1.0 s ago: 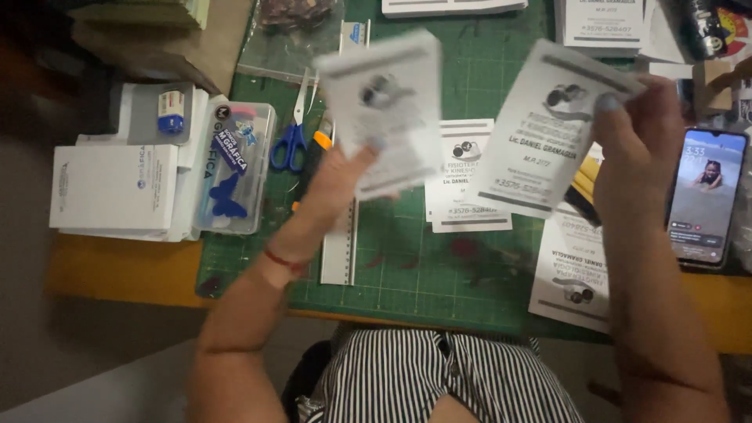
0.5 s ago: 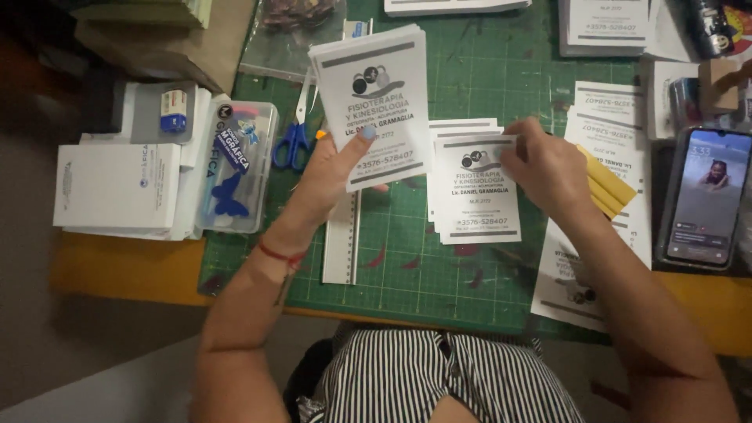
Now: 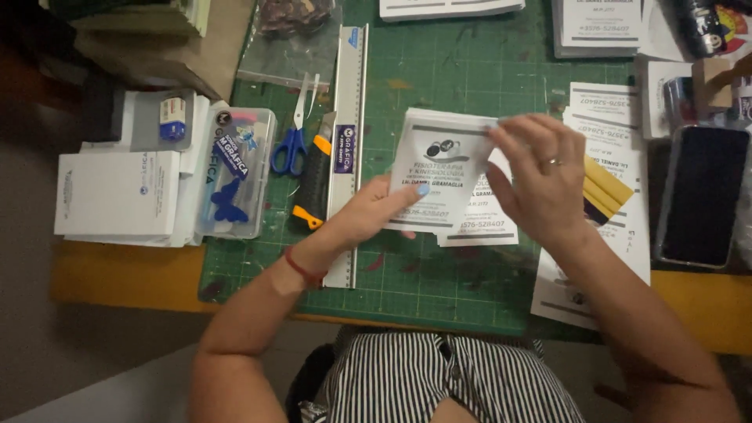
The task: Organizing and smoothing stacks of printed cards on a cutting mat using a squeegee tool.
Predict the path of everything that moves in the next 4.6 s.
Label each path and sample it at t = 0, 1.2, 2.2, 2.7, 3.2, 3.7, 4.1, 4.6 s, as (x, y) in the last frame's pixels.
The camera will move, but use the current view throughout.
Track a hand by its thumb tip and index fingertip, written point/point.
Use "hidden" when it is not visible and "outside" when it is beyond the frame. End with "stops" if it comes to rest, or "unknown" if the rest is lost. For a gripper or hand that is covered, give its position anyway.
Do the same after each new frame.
stack of printed cards: (437, 172) (412, 169) (361, 151) (360, 157) (354, 159) stops
single printed card: hidden (457, 136) (478, 204) stops
yellow squeegee with black edge: (603, 192) (603, 192) (603, 192) (603, 192) (572, 169) (508, 130) (449, 133) (494, 126)
left hand: (423, 188)/(438, 191) (418, 178)/(433, 185) (345, 155)/(354, 170) (340, 164)/(322, 106) (433, 193)/(426, 144) (454, 196)/(451, 150) stops
right hand: (488, 155)/(488, 124) (562, 123)/(572, 100) (504, 165)/(498, 153) (543, 158)/(556, 113) (574, 201)/(604, 160) (512, 153)/(534, 110) (465, 146)/(474, 86) (509, 135)/(534, 73)

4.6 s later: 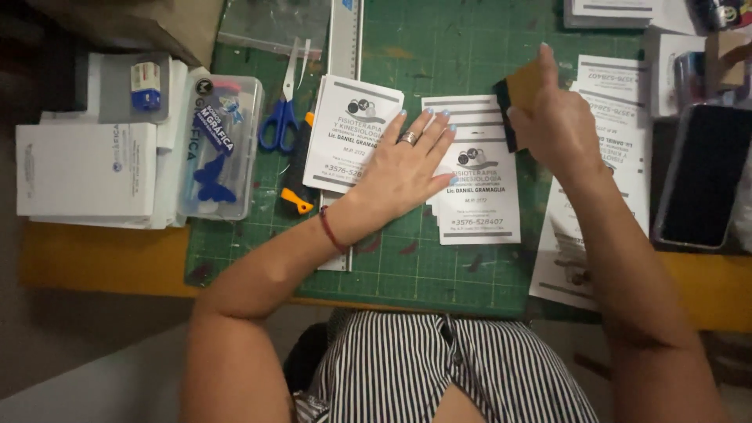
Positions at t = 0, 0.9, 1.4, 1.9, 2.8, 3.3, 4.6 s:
yellow squeegee with black edge: (519, 101) (478, 128) (496, 121) (454, 118) (526, 74) (568, 61) (587, 54)
left hand: (453, 178)/(454, 129) (502, 252)/(513, 187) (527, 240)/(528, 165) (529, 242)/(523, 171) (456, 215)/(474, 165) (365, 141)/(357, 85) (365, 135)/(360, 90)
right hand: (517, 114)/(547, 46) (501, 145)/(487, 135) (493, 158)/(483, 137) (456, 140)/(444, 136) (502, 85)/(491, 68) (532, 74)/(516, 56) (538, 68)/(520, 50)

